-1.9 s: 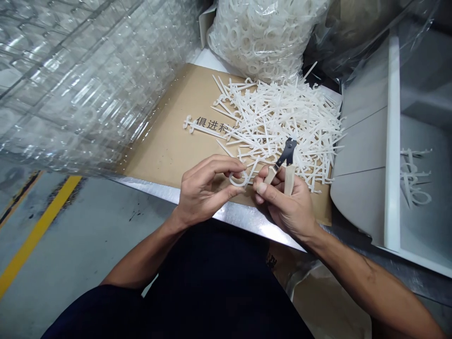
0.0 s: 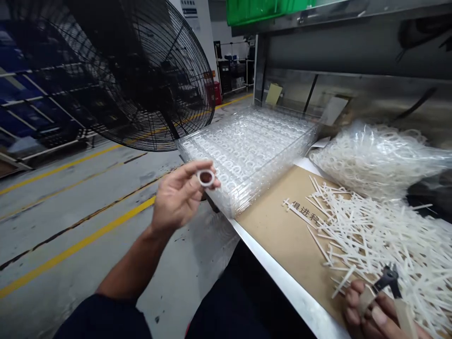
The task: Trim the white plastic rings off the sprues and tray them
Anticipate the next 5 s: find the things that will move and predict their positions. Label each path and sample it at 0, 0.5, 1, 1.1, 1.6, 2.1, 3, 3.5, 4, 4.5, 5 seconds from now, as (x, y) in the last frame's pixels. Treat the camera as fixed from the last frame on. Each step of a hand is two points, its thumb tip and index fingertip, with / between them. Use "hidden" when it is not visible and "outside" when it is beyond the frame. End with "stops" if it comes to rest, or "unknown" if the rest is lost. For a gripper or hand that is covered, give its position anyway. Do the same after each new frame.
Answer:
side cutters with cream handles: hidden (384, 281) (359, 333) (321, 336) outside outside outside outside (359, 306) (352, 302) (353, 303)
white plastic ring: (206, 177) (240, 168) hidden hidden hidden hidden hidden hidden hidden hidden hidden
white plastic ring: hidden hidden hidden hidden hidden hidden (287, 231) (293, 229) (333, 261) (334, 267) (335, 270)
left hand: (201, 178)/(209, 163) (249, 176)/(248, 172) (250, 190)/(257, 183) (269, 227)/(280, 221) (343, 295)/(338, 283) (404, 298)/(421, 294) (288, 232)/(282, 231) (297, 239)/(295, 224) (341, 273)/(329, 248) (340, 279)/(331, 255) (342, 282)/(333, 259)

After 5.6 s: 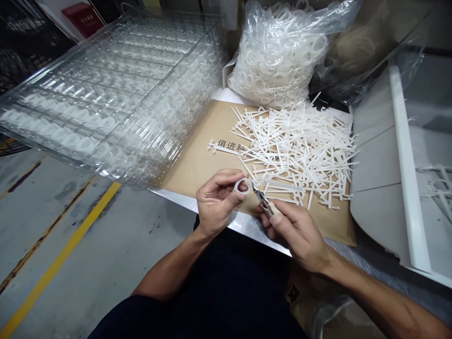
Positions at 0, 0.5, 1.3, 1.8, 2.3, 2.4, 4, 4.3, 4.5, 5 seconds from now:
side cutters with cream handles: (265, 202) (265, 202) (268, 194) (267, 193) (268, 193) (269, 192) hidden hidden (265, 207) (247, 212)
left hand: (247, 194)/(240, 179) (248, 193)/(243, 178) (241, 188)/(239, 172) (236, 186)/(239, 172) (241, 190)/(237, 173) (237, 184)/(238, 171) outside unknown
right hand: (269, 212)/(262, 223) (269, 211)/(262, 224) (271, 201)/(273, 223) (271, 201)/(258, 210) (272, 201)/(260, 210) (272, 200)/(262, 209) unknown

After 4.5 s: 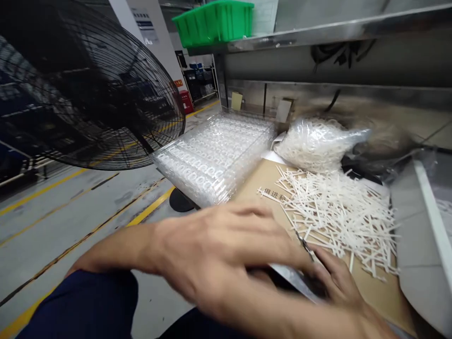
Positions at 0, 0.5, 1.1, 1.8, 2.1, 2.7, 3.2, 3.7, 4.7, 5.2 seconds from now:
side cutters with cream handles: (311, 254) (293, 254) (302, 252) (301, 243) (305, 243) (308, 249) (320, 247) (317, 250) (312, 245) (311, 245)
white plastic ring: hidden hidden outside (317, 196) (264, 214) (261, 214) (290, 222) (290, 221) (293, 225) (293, 226)
left hand: (295, 274)/(293, 247) outside outside (328, 195)/(318, 192) (267, 210)/(265, 215) (263, 217)/(265, 212) (294, 230)/(292, 218) (294, 229)/(293, 216) (297, 236)/(297, 219) (297, 236)/(298, 221)
right hand: (312, 261)/(301, 250) (295, 269)/(297, 251) (299, 264)/(303, 244) (301, 255)/(305, 240) (307, 253)/(307, 235) (307, 259)/(306, 238) (323, 255)/(314, 255) (319, 259)/(311, 249) (315, 254)/(308, 257) (315, 254)/(310, 259)

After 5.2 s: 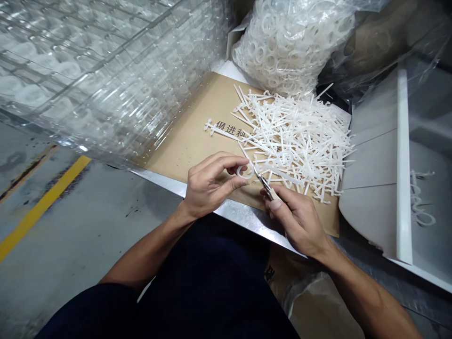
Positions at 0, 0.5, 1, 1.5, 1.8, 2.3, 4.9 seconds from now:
side cutters with cream handles: (266, 187) (267, 188) (268, 188) (268, 186) (268, 185) (280, 192) (334, 168)
left hand: (250, 182)/(251, 162) (250, 183)/(252, 163) (253, 185)/(254, 164) (253, 183)/(253, 162) (247, 182)/(247, 159) (246, 181)/(245, 159) (157, 134)/(176, 112)
right hand: (270, 198)/(263, 202) (269, 198)/(262, 200) (270, 197)/(264, 205) (270, 192)/(264, 205) (272, 193)/(263, 203) (285, 205)/(265, 204) (333, 178)/(310, 165)

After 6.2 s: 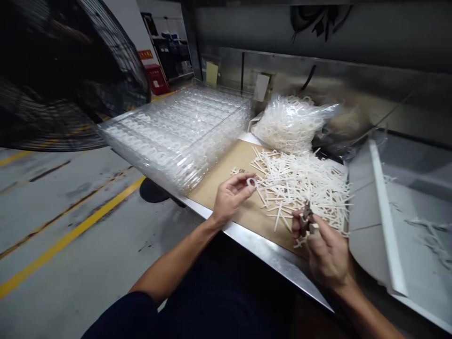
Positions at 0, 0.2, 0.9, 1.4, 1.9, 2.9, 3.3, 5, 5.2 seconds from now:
side cutters with cream handles: (309, 220) (292, 227) (277, 224) (278, 222) (280, 220) (283, 238) (281, 234) hidden hidden
white plastic ring: (251, 183) (252, 191) (260, 203) (262, 204) (264, 204) (255, 197) (255, 198) (121, 110) (144, 112)
left hand: (257, 190)/(254, 176) (256, 197)/(251, 183) (265, 213)/(260, 195) (266, 215)/(263, 197) (268, 216)/(264, 197) (258, 205)/(254, 189) (257, 206)/(253, 189) (126, 118)/(120, 104) (145, 117)/(151, 113)
right hand: (307, 233)/(292, 217) (294, 236)/(279, 224) (280, 231)/(271, 233) (281, 230)/(274, 238) (283, 225)/(276, 239) (282, 249)/(274, 222) (280, 247)/(273, 220) unknown

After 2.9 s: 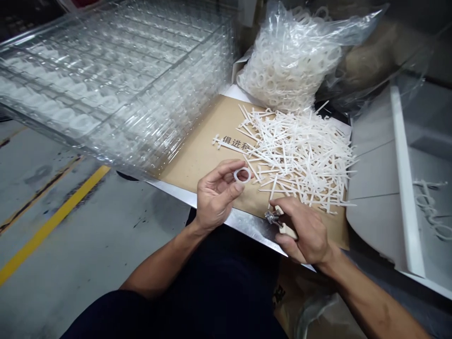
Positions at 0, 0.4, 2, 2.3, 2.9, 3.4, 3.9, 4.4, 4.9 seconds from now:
side cutters with cream handles: (280, 223) (278, 219) hidden hidden (268, 222) (254, 211) (258, 214) (255, 227) (264, 221)
white plastic ring: (242, 175) (242, 176) hidden (18, 31) hidden hidden hidden hidden hidden
white plastic sprue with rings: hidden hidden hidden hidden hidden outside outside (235, 172) (227, 172)

